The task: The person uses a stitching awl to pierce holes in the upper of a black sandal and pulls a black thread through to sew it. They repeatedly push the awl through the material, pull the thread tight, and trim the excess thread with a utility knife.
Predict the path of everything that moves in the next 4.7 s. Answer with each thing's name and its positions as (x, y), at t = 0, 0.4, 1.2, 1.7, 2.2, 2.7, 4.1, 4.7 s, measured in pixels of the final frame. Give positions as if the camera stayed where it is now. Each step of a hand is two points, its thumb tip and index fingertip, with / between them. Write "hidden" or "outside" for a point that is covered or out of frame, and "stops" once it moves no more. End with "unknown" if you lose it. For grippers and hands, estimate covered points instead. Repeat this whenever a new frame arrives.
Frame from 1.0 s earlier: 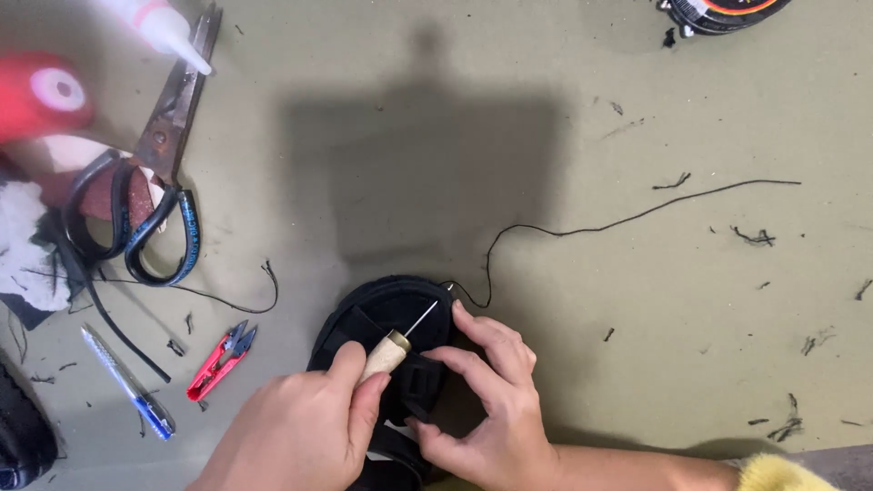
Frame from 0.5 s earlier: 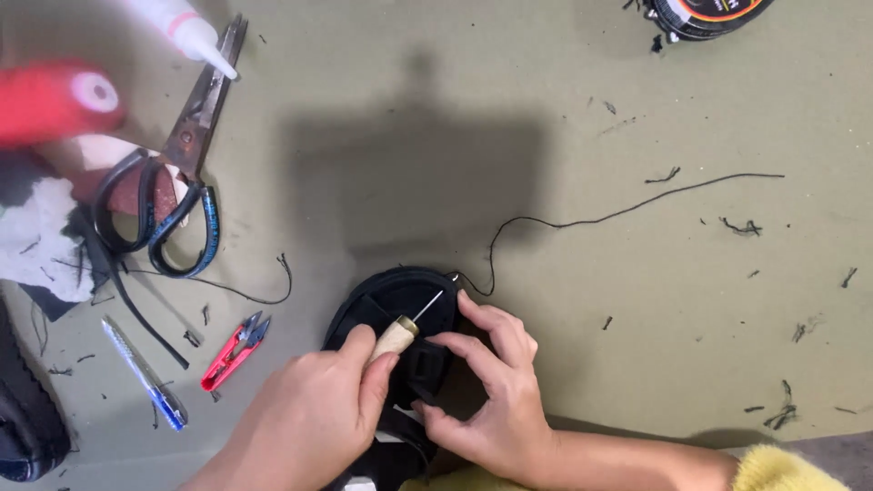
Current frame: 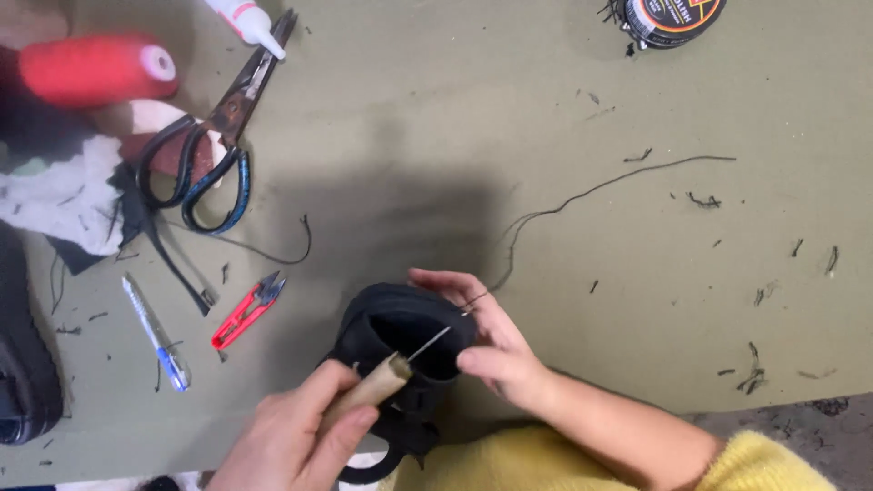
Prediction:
wooden-handled stitching awl: (387, 375) (417, 327) (437, 308) (363, 315) (346, 319) (371, 334) (327, 363) (326, 367)
black strapped sandal: (404, 375) (422, 357) (428, 342) (379, 346) (355, 362) (368, 377) (336, 381) (333, 384)
long black thread: (573, 199) (573, 199) (573, 199) (573, 199) (536, 205) (533, 172) (418, 274) (392, 227)
left hand: (371, 406)/(357, 402) (397, 357)/(368, 356) (427, 324)/(397, 356) (354, 340)/(345, 365) (337, 342)/(321, 377) (366, 354)/(325, 388) (320, 407)/(319, 403) (318, 410)/(318, 405)
right hand: (464, 358)/(433, 278) (442, 330)/(411, 255) (446, 316)/(412, 250) (460, 365)/(427, 330) (477, 246)/(480, 237) (658, 116)/(656, 136) (400, 348)/(389, 350) (360, 241)/(353, 236)

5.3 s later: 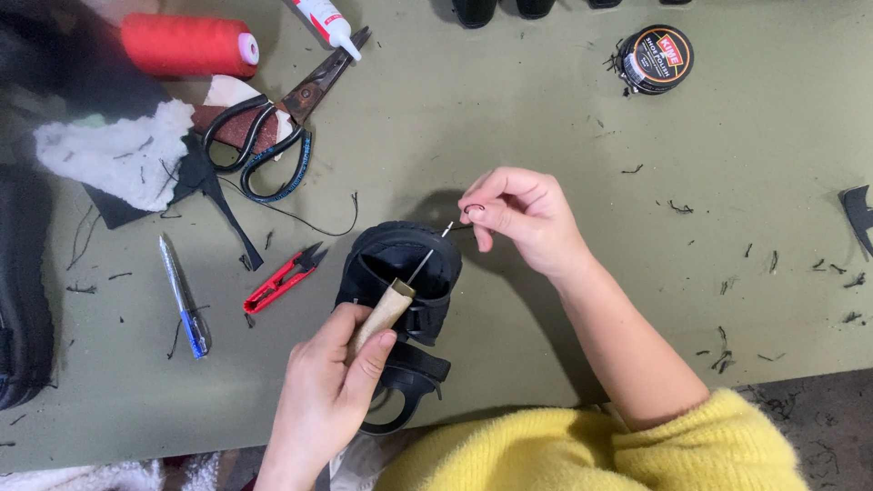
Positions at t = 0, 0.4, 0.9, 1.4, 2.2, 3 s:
wooden-handled stitching awl: (393, 301) (391, 299) (375, 303) (369, 279) (355, 272) (324, 249)
black strapped sandal: (400, 318) (396, 317) (385, 314) (386, 263) (359, 263) (336, 248)
long black thread: (467, 215) (451, 221) (428, 224) (413, 162) hidden hidden
left hand: (387, 336)/(380, 338) (385, 333)/(379, 334) (371, 337)/(365, 340) (361, 333)/(363, 317) (355, 318)/(348, 296) (321, 303)/(346, 304)
right hand: (470, 210)/(472, 210) (455, 219)/(448, 217) (442, 232)/(429, 229) (417, 232)/(421, 172) (377, 199)/(388, 180) (343, 167)/(351, 149)

